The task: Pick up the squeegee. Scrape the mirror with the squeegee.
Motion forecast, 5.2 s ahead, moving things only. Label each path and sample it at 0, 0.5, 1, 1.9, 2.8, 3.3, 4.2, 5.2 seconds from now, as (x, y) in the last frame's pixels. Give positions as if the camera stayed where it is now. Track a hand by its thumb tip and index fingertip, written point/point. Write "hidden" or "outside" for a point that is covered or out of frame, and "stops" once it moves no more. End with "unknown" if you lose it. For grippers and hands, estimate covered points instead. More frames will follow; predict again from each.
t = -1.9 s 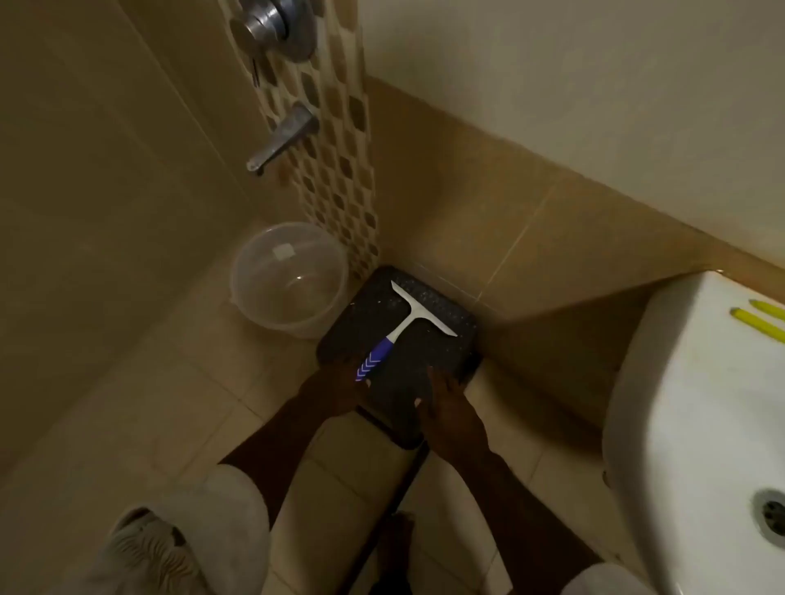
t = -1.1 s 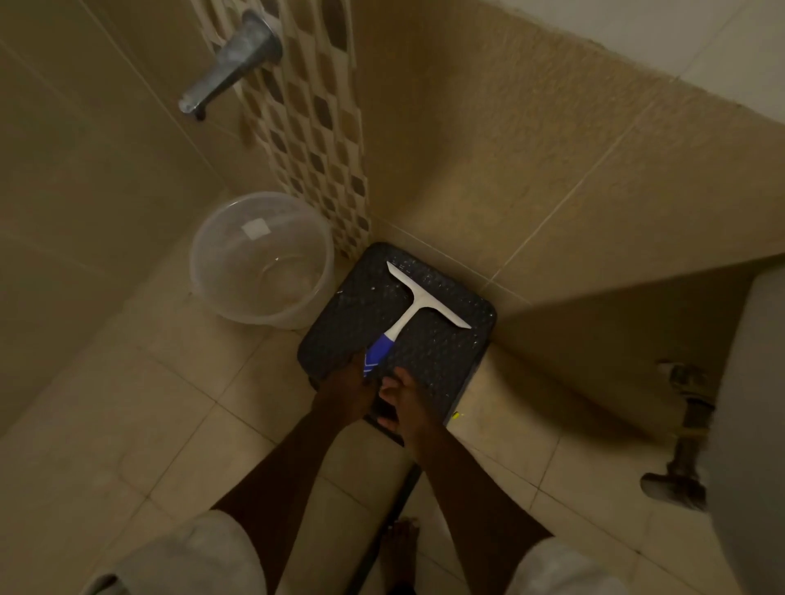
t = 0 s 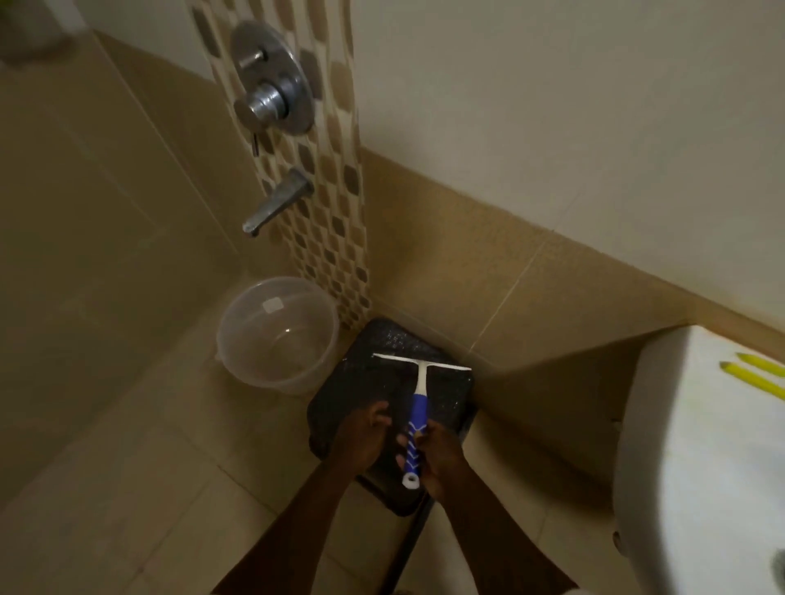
white squeegee with blue handle: (421, 396) (471, 375) (645, 341) hidden hidden hidden hidden hidden
left hand: (380, 423)/(386, 407) (391, 401)/(390, 374) (488, 445)/(479, 382) unknown
right hand: (419, 436)/(419, 423) (478, 422)/(467, 412) (736, 492)/(681, 466) unknown

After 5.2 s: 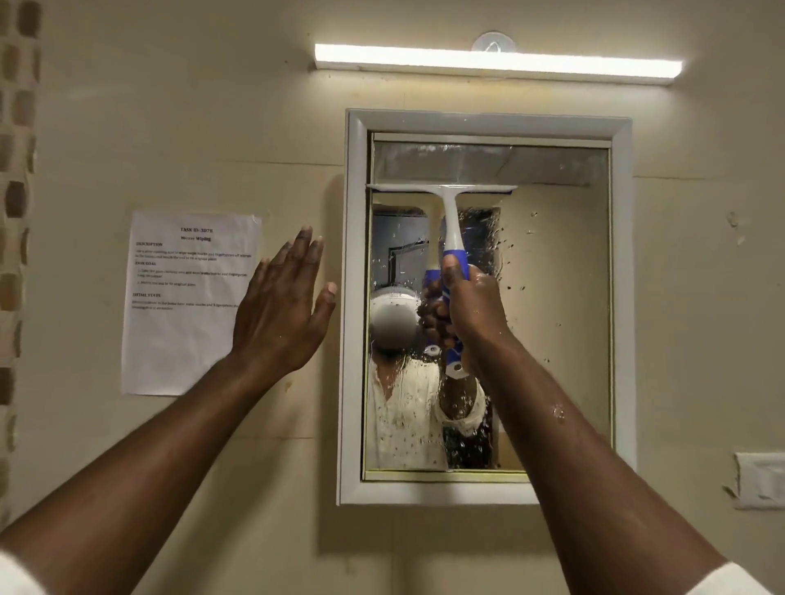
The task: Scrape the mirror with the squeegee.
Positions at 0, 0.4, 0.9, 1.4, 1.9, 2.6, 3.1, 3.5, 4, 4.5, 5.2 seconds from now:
white squeegee with blue handle: (454, 249) (451, 277) (450, 320) (451, 379) (452, 436) (452, 525) (450, 548) (452, 587) (459, 569) (494, 310) (505, 202)
left hand: (330, 285)/(318, 237) (327, 291)/(314, 243) (332, 320)/(318, 273) (329, 353)/(316, 306) (326, 367)/(314, 321) (324, 422)/(311, 374) (316, 457)/(304, 408) (316, 472)/(304, 419) (336, 433)/(324, 378) (388, 317)/(370, 264) (394, 277)/(372, 222)
right hand: (448, 254)/(435, 275) (447, 287)/(435, 298) (443, 331)/(431, 344) (443, 393)/(433, 401) (441, 459)/(432, 458) (441, 553)/(438, 581) (441, 577)/outside outside outside (492, 323)/(465, 345) (502, 223)/(483, 238)

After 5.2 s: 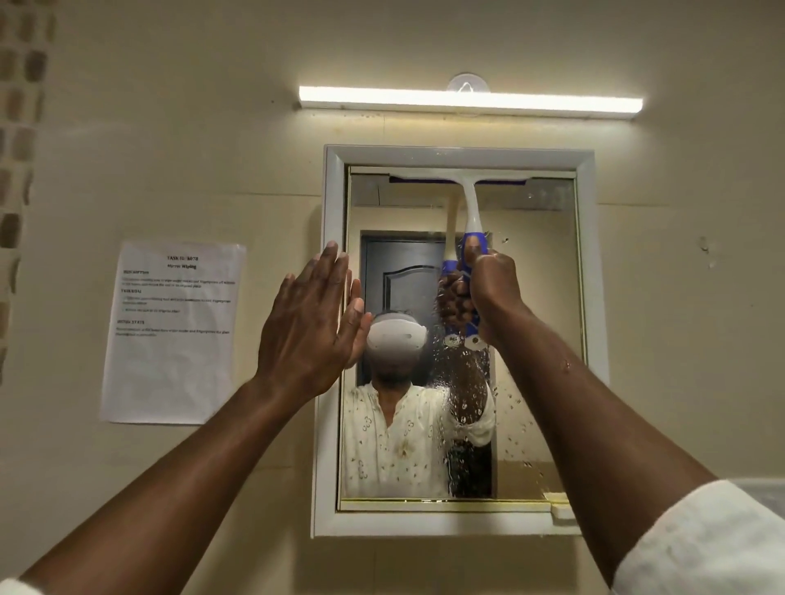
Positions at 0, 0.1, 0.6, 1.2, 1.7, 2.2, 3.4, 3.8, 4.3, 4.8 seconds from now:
white squeegee with blue handle: (473, 231) (474, 232) (480, 284) (485, 346) (487, 429) (490, 472) outside (503, 508) (535, 250) (531, 235)
left hand: (361, 304)/(343, 251) (363, 306)/(347, 254) (386, 334)/(371, 285) (394, 365)/(377, 315) (392, 397)/(373, 347) (395, 430)/(376, 377) (398, 473)/(387, 417) (400, 425)/(386, 368) (420, 323)/(407, 267) (419, 325)/(408, 270)
right hand: (471, 250)/(454, 265) (471, 253)/(456, 267) (476, 301)/(461, 316) (483, 358)/(466, 374) (486, 446)/(468, 465) (487, 489)/(476, 511) outside (500, 531)/(490, 566) (532, 257)/(514, 286) (525, 246)/(509, 269)

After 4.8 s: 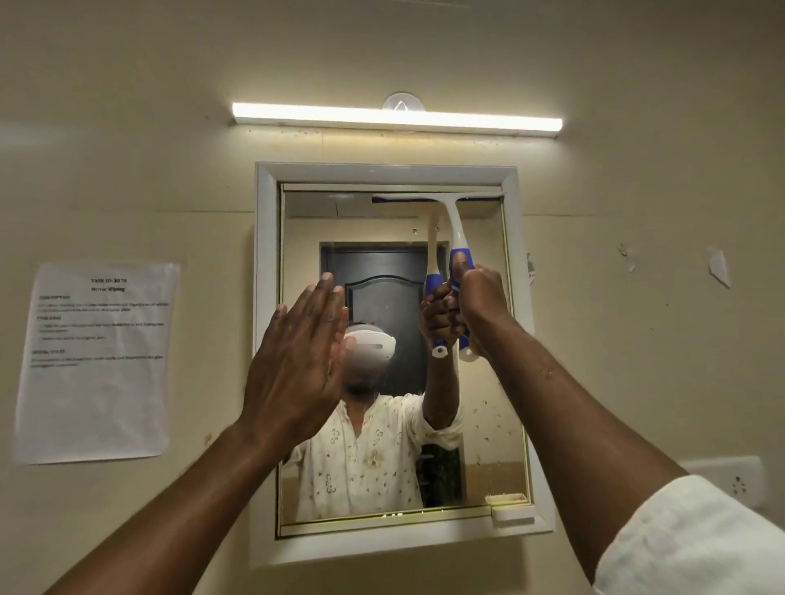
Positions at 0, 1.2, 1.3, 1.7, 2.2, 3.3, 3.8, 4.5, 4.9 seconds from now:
white squeegee with blue handle: (460, 248) (464, 344) (466, 355) (472, 389) (476, 455) outside outside (438, 444) (383, 266)
left hand: (348, 342)/(336, 287) (369, 397)/(357, 345) (371, 404)/(360, 351) (377, 431)/(365, 375) (380, 450)/(367, 392) (374, 506)/(363, 444) (378, 514)/(364, 448) (336, 423)/(325, 361) (295, 321)/(274, 257)
right hand: (454, 259)/(443, 281) (465, 357)/(450, 371) (467, 367)/(452, 381) (474, 402)/(457, 414) (476, 467)/(457, 486) outside outside (429, 474)/(448, 464) (407, 291)/(401, 255)

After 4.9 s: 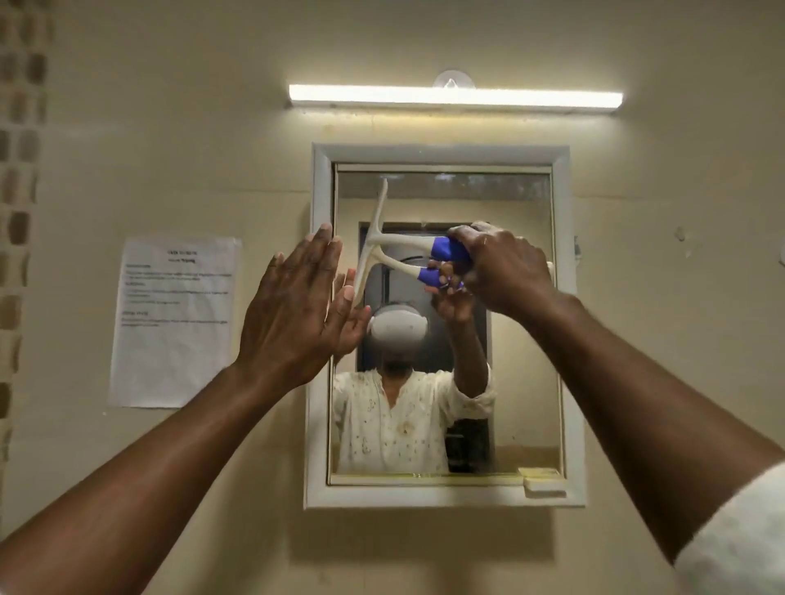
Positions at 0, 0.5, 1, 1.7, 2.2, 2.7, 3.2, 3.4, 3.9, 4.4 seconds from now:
white squeegee with blue handle: (432, 247) (416, 224) (407, 223) (434, 225) (472, 226) (526, 226) (612, 225) (629, 223) (650, 220) (634, 222)
left hand: (355, 293)/(335, 236) (323, 252)/(309, 198) (327, 260)/(312, 206) (346, 281)/(335, 226) (392, 291)/(372, 240) (426, 295)/(411, 244) (488, 305)/(476, 256) (511, 310)/(500, 259) (532, 314)/(509, 265) (473, 317)/(450, 268)
right hand: (453, 271)/(449, 236) (443, 244)/(427, 209) (425, 229)/(412, 200) (456, 232)/(442, 202) (499, 232)/(483, 202) (548, 237)/(539, 207) (637, 235)/(628, 206) (654, 233)/(644, 204) (680, 227)/(667, 197) (666, 229)/(654, 192)

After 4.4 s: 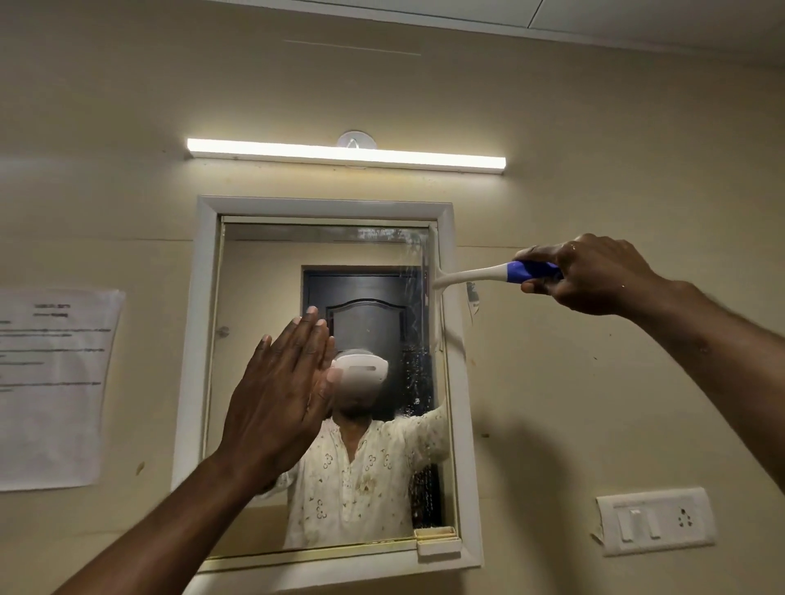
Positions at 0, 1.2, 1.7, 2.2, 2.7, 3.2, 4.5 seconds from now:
white squeegee with blue handle: (500, 272) (291, 375) (333, 372) (452, 374) (509, 382) (517, 380) (472, 400)
left hand: (332, 372)/(319, 320) (133, 408)/(130, 351) (192, 407)/(188, 350) (273, 406)/(263, 352) (348, 410)/(341, 359) (329, 420)/(319, 364) (217, 419)/(211, 359)
right hand: (525, 280)/(515, 245) (307, 390)/(302, 348) (345, 388)/(346, 347) (475, 392)/(468, 358) (533, 397)/(525, 369) (543, 394)/(533, 361) (504, 428)/(495, 386)

